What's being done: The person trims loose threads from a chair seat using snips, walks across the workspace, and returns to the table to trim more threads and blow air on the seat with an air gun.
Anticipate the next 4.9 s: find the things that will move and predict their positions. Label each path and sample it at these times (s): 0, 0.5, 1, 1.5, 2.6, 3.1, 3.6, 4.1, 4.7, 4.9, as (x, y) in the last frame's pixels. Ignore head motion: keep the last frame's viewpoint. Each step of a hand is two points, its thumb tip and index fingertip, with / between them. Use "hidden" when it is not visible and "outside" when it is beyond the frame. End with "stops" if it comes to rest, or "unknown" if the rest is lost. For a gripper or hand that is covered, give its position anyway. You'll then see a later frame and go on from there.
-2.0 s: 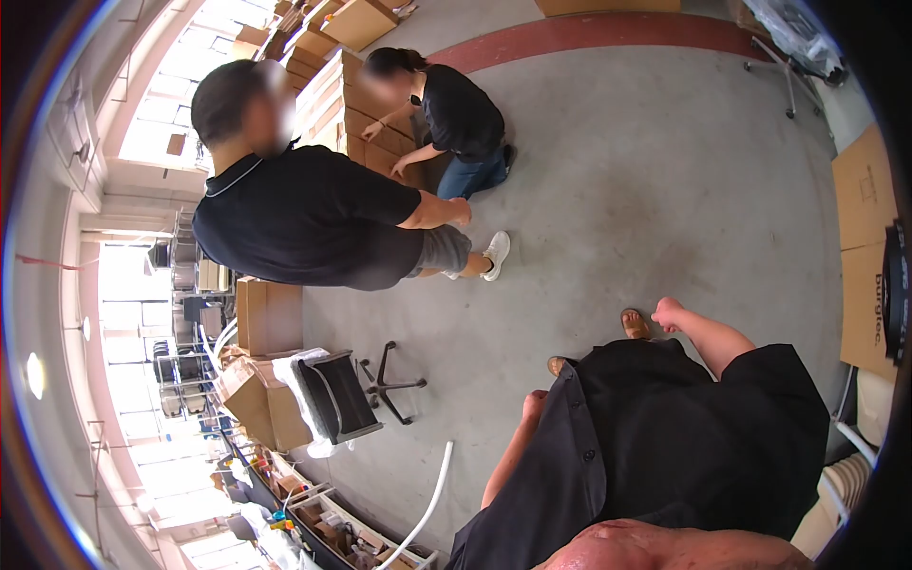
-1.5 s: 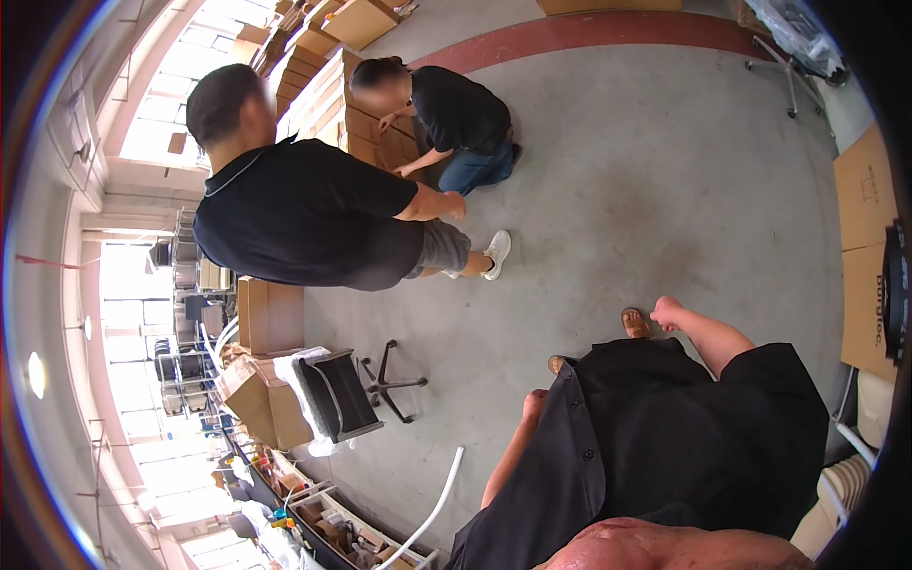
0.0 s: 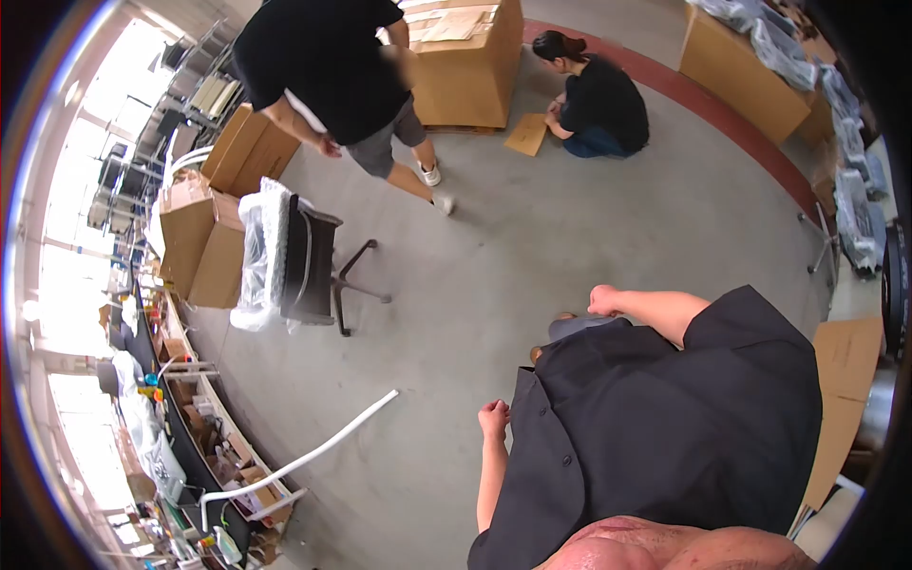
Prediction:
left hand: (503, 399)/(504, 400) (438, 408)/(443, 410) (390, 417)/(395, 418) (325, 420)/(330, 420) (269, 416)/(272, 416) (225, 414)/(227, 413) (183, 432)/(179, 440) (170, 423)/(162, 424) (165, 434)/(163, 436) (165, 440)/(164, 443)
right hand: (592, 311)/(598, 312) (489, 294)/(498, 295) (211, 326)/(207, 328) (120, 402)/(119, 407) (124, 396)/(123, 395) (210, 339)/(211, 336) (176, 383)/(178, 382) (192, 374)/(194, 372) (165, 404)/(166, 403) (156, 420)/(157, 419)

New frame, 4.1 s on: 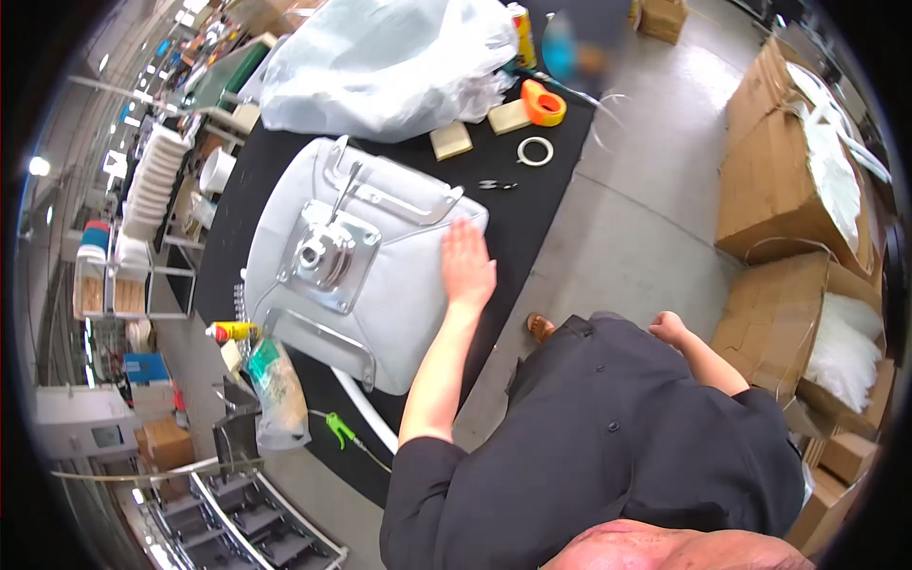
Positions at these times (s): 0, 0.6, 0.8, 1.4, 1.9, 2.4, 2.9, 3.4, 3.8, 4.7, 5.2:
small metal thread snips: (497, 185) (497, 185) (497, 185) (492, 185) (441, 125) (284, 202) (263, 260) (266, 270) (266, 280) (266, 284) (262, 274)
left hand: (495, 264)/(473, 225) (457, 282)/(440, 260) (434, 283)/(415, 271) (415, 285)/(407, 278) (283, 300)/(278, 303) (276, 295)/(277, 300) (268, 307)/(270, 311) (274, 299)/(268, 300) (272, 299)/(268, 301) unknown
right hand: (650, 331)/(653, 334) (535, 200)/(537, 200) (460, 164)/(462, 162) (506, 191)/(506, 181) (445, 136)/(451, 135) (299, 211)/(296, 207) (267, 263)/(267, 255) (273, 265)/(265, 258) (276, 274)/(267, 270) (276, 277)/(269, 273) (272, 268)/(265, 263)

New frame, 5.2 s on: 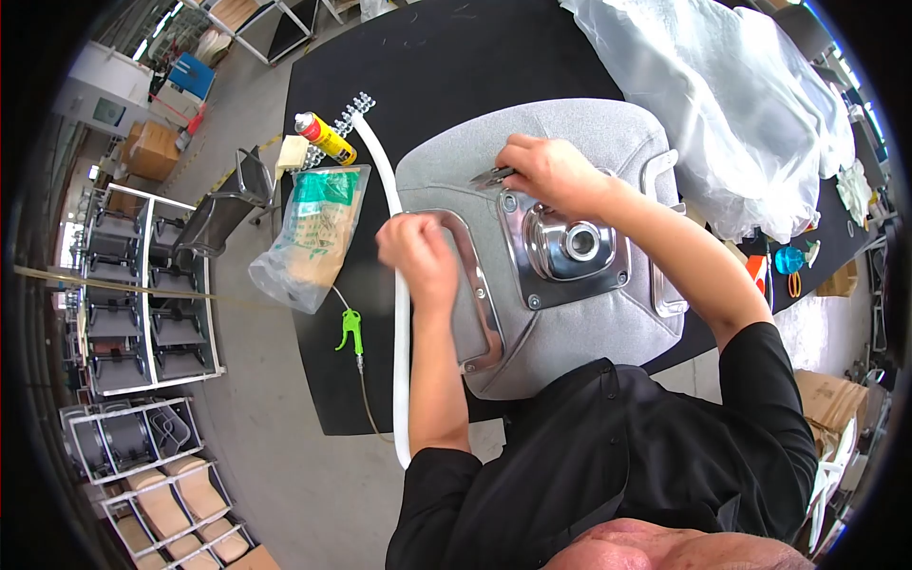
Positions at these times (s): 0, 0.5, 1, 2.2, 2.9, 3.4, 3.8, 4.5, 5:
small metal thread snips: (493, 175) (506, 172) (504, 180) (496, 194) (512, 198) (510, 210) (512, 203) (673, 123) (651, 108)
left hand: (432, 225)/(428, 227) (439, 250)/(431, 249) (491, 217)/(478, 215) (484, 208)/(478, 215) (483, 220)/(479, 224) (486, 230)/(482, 235) (448, 241)/(453, 238) (399, 241)/(421, 245) (418, 249)/(426, 254)
right hand: (512, 184)/(509, 169) (519, 182)/(517, 160) (524, 186)/(520, 166) (524, 197)/(527, 182) (536, 201)/(536, 184) (532, 210)/(531, 197) (536, 206)/(534, 191) (680, 132)/(678, 142) (668, 121)/(672, 132)

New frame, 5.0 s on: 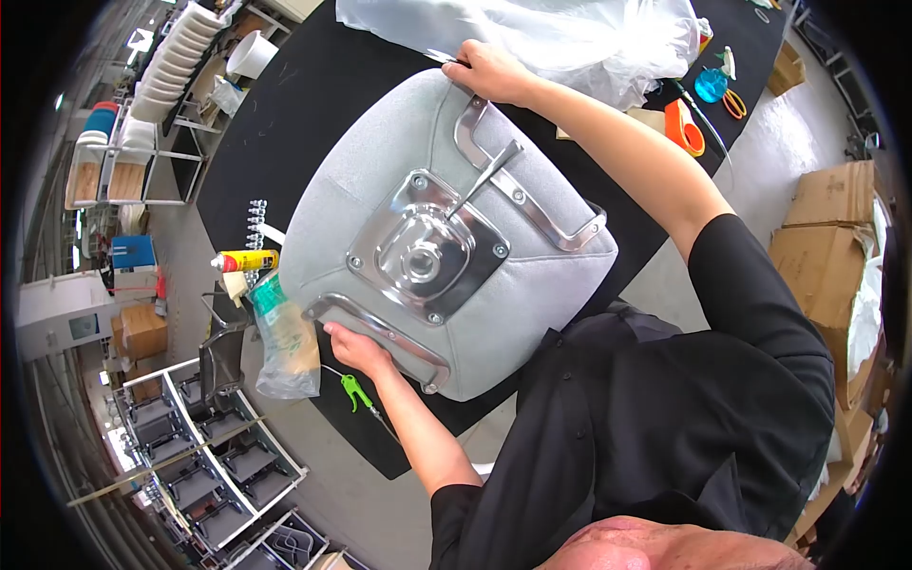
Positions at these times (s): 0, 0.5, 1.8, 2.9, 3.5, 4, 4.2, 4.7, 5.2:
gray chair seat with chrome fittings: (445, 238) (428, 236) (433, 255) (416, 263) (421, 273) (425, 252) (421, 255) (442, 241) (442, 241)
small metal thread snips: (443, 58) hidden (653, 167) (655, 157) stops
teal air gun: (684, 95) (684, 95) (684, 95) (684, 95) (690, 92) (742, 133) (768, 148) (653, 275) (615, 342)
left hand: (326, 327)/(344, 319) (381, 393)/(401, 381) (330, 340)/(329, 337) (318, 329)/(323, 326) (314, 332)/(319, 332) (319, 323)/(330, 317) (317, 325)/(329, 318) (612, 332)/(608, 320) (636, 389)/(644, 392)
right hand: (445, 68)/(467, 68) (524, 101)/(532, 104) (657, 180)/(664, 173) (687, 128)/(694, 125) (696, 111)/(699, 105) (717, 152)/(724, 159) (739, 155)/(741, 166) (645, 317)/(637, 289) (622, 394)/(602, 353)

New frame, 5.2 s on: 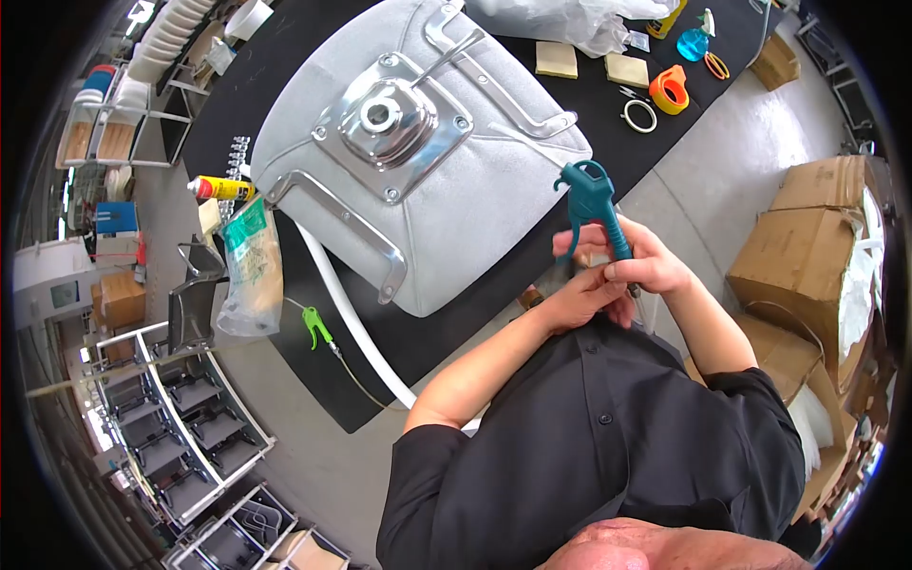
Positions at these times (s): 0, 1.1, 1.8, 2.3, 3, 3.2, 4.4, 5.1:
teal air gun: (593, 202) (624, 244) (648, 211) (647, 208) (602, 262) (590, 288) (525, 323) (461, 286)
left hand: (623, 282)/(632, 291) (478, 238)/(437, 221) (479, 238)/(440, 222) (478, 239)/(440, 222) (490, 250)/(450, 227) (503, 257)/(459, 232) (425, 277)/(398, 242) (357, 235)/(319, 216)
right hand: (607, 265)/(579, 219) (633, 268)/(632, 288) (653, 233)/(650, 259) (658, 222)/(651, 250) (617, 284)/(624, 291) (611, 309)/(615, 305) (521, 359)/(540, 357) (456, 324)/(495, 320)

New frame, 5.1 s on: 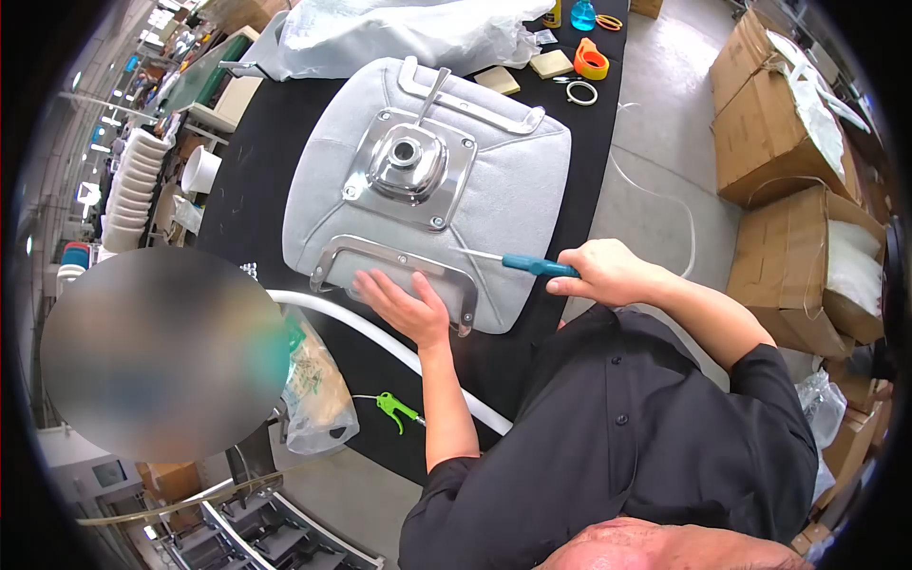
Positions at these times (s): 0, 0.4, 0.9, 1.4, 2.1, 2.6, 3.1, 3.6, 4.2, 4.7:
teal air gun: (534, 265) (475, 246) (428, 152) (460, 57) (471, 12) (579, 61) (623, 97) (553, 48) (412, 32) (358, 35)
left hand: (418, 273)/(376, 268) (365, 249)/(320, 253) (327, 194)/(290, 193) (335, 158)/(294, 163) (356, 77)/(339, 88) (366, 73)/(341, 85) (375, 91)/(342, 84) (356, 119)/(321, 107) (311, 129)/(310, 145) (287, 218)/(302, 236)
right hand: (551, 290)/(576, 279) (496, 276)/(527, 259) (443, 167)/(486, 155) (474, 62)/(517, 67) (490, 15)/(518, 21) (591, 57)/(613, 61) (643, 94)/(658, 91) (575, 50)/(593, 50) (427, 29)/(462, 23) (375, 42)/(385, 45)

